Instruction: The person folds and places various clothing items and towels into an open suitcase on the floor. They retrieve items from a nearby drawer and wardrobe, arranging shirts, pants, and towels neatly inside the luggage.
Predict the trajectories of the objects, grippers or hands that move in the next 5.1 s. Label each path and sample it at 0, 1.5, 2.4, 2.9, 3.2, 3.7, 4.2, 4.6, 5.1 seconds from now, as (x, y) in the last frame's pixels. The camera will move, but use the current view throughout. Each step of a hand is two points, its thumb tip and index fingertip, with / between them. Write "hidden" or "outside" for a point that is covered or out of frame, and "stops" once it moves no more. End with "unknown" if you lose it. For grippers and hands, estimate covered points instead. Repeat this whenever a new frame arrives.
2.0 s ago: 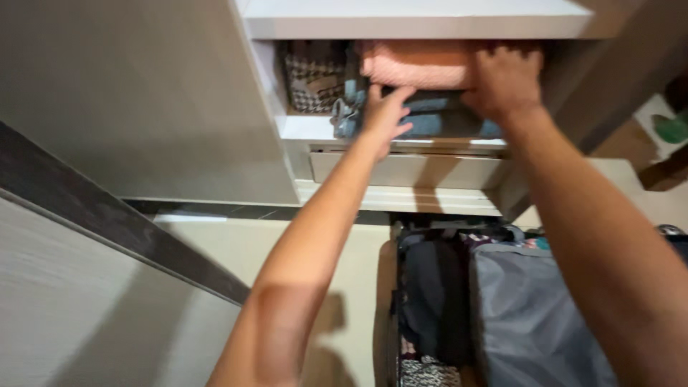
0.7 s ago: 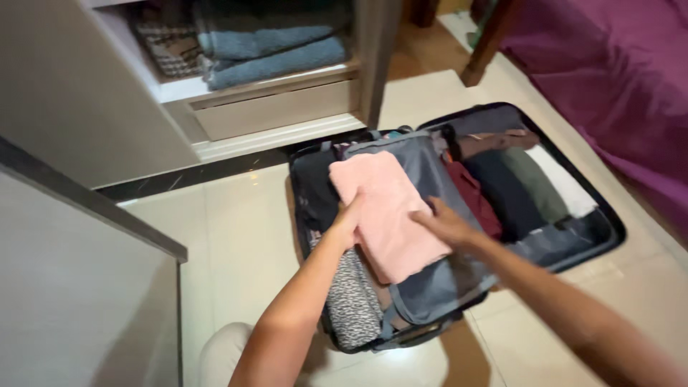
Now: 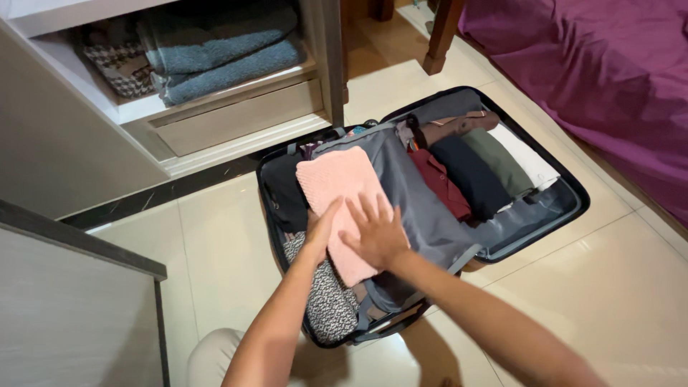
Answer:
pink towel: (346, 213) (464, 179) (437, 193) (478, 173) (596, 166) (551, 200) (541, 210) (530, 217) (527, 219)
left hand: (338, 200)/(329, 196) (424, 161)/(414, 138) (410, 170)/(397, 172) (454, 163)/(450, 146) (575, 177)/(573, 131) (522, 246)/(526, 196) (505, 252)/(513, 210) (500, 261)/(509, 215) (497, 261)/(510, 215)
right hand: (339, 233)/(347, 195) (465, 206)/(452, 185) (409, 210)/(428, 169) (472, 174)/(477, 171) (589, 150)/(611, 154) (559, 193)/(611, 205) (532, 202)/(556, 194) (528, 215)/(547, 203) (534, 198)/(553, 196)

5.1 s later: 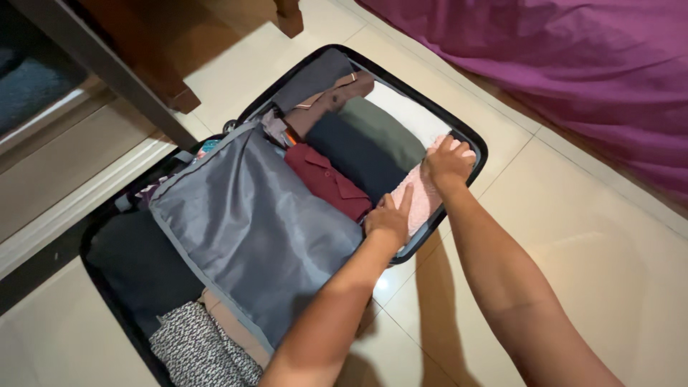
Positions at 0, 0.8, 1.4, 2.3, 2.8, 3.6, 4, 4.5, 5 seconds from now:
pink towel: (421, 189) (422, 184) (419, 189) (407, 224) (407, 224) (407, 224) (407, 224) (407, 224) hidden
grey suitcase divider flap: (256, 231) (256, 231) (256, 231) (270, 236) (279, 203) (354, 152) (345, 151) (351, 155) (361, 151)
left hand: (408, 238)/(409, 184) (421, 215)/(416, 181) (417, 222)/(414, 188) (220, 251)/(182, 248) (197, 160)/(209, 158) (384, 149)/(368, 116) (375, 133)/(360, 106) (406, 201)/(402, 162) (370, 149)/(357, 117)
right hand: (432, 151)/(449, 143) (427, 152)/(441, 130) (426, 156)/(444, 135) (288, 333)/(279, 291) (327, 264)/(328, 255) (387, 176)/(400, 144) (455, 136)/(463, 132) (412, 154)/(436, 131) (401, 166)/(425, 138)

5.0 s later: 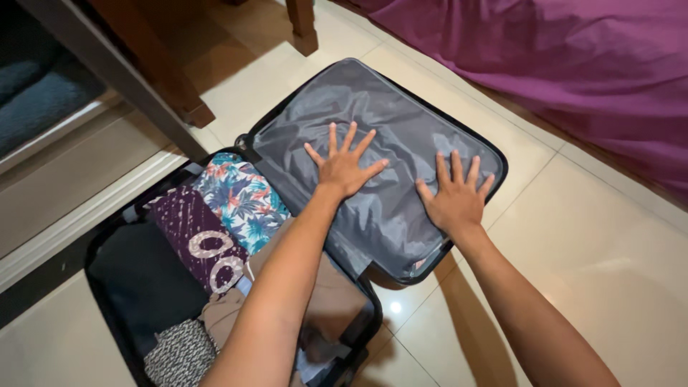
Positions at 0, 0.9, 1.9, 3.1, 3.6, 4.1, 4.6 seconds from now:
blue towel with patterned border: (41, 97) (41, 97) (41, 97) (8, 163) (218, 266) (264, 256) (273, 256)
left hand: (385, 166)/(371, 133) (268, 218)/(252, 194) (0, 217)/outside outside (178, 343)/(128, 308) (142, 332)/(134, 286) (170, 238)/(181, 198)
right hand: (418, 182)/(442, 153) (380, 181)/(392, 154) (231, 274)/(236, 238) (161, 288)/(165, 263) (193, 283)/(202, 270) (274, 231)/(273, 231) (278, 328)/(299, 287)

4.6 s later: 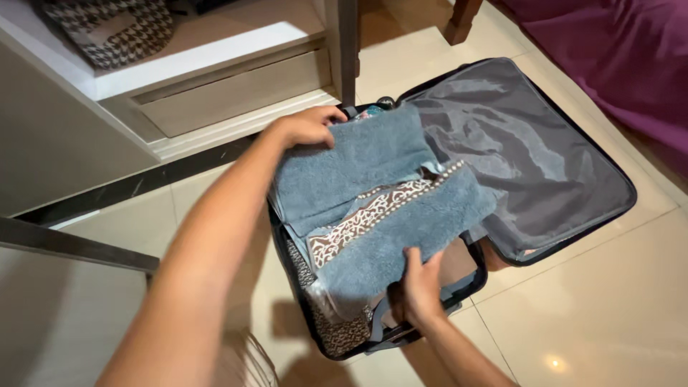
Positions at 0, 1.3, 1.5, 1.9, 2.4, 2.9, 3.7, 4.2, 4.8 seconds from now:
blue towel with patterned border: (376, 204) (367, 191) (366, 197) (362, 173) (344, 171) (339, 165) (344, 158) stops
left hand: (332, 147)/(347, 120) (436, 213)/(420, 180) (404, 268)/(404, 193) (342, 197)/(366, 171) (323, 175)/(337, 156) (325, 151)/(308, 128) (316, 142)/(308, 130) (339, 164)/(320, 132) (336, 160)/(317, 133)
right hand: (409, 246)/(429, 224) (406, 227)/(422, 213) (414, 222)/(433, 208) (412, 201)/(420, 184) (397, 149)/(415, 111) (376, 131)/(401, 103) (340, 130)/(344, 113) (338, 133)/(343, 118) (334, 111)/(347, 97)

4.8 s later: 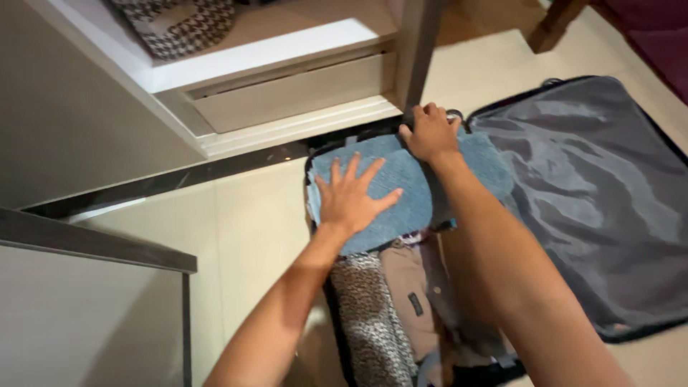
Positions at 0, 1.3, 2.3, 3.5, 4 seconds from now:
folded brown garment: (471, 290) (471, 290) (471, 290) (471, 290) (499, 284)
grey suitcase strap with buckle: (396, 129) (378, 152) (374, 149) stops
left hand: (401, 195)/(380, 158) (410, 194)/(383, 164) (413, 203)/(375, 159) (381, 191)/(345, 158) (446, 236)/(434, 177)
right hand: (399, 129)/(414, 112) (411, 155)/(401, 145) (419, 186)/(433, 156) (475, 165)/(493, 134) (463, 294)/(490, 252)

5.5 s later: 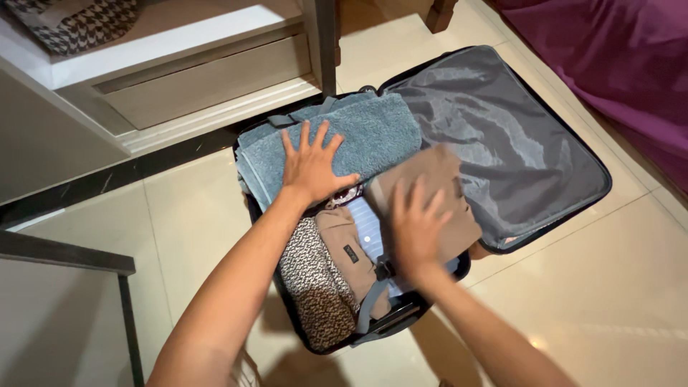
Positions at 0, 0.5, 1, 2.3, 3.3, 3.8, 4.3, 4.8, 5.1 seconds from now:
blue towel with patterned border: (329, 148) (329, 148) (329, 148) (338, 157) (346, 195) stops
folded brown garment: (426, 206) (418, 223) (419, 216) (450, 237) stops
grey suitcase strap with buckle: (288, 118) (288, 118) (288, 118) (288, 118) (288, 118) (288, 118) (308, 90) (295, 105) (285, 116)
left hand: (357, 183)/(341, 138) (435, 197)/(443, 181) (433, 199)/(426, 193) (362, 207)/(360, 169) (396, 159)/(395, 124) (388, 140)/(390, 119) (300, 101)/(292, 88) (317, 163)/(330, 141) (301, 185)/(311, 157)
right hand: (408, 216)/(404, 178) (412, 219)/(449, 187) (398, 229)/(437, 199) (429, 176)/(437, 164) (381, 190)/(398, 158) (380, 191)/(398, 163) (377, 189)/(393, 163) (378, 191)/(394, 165) (365, 179)/(384, 154)

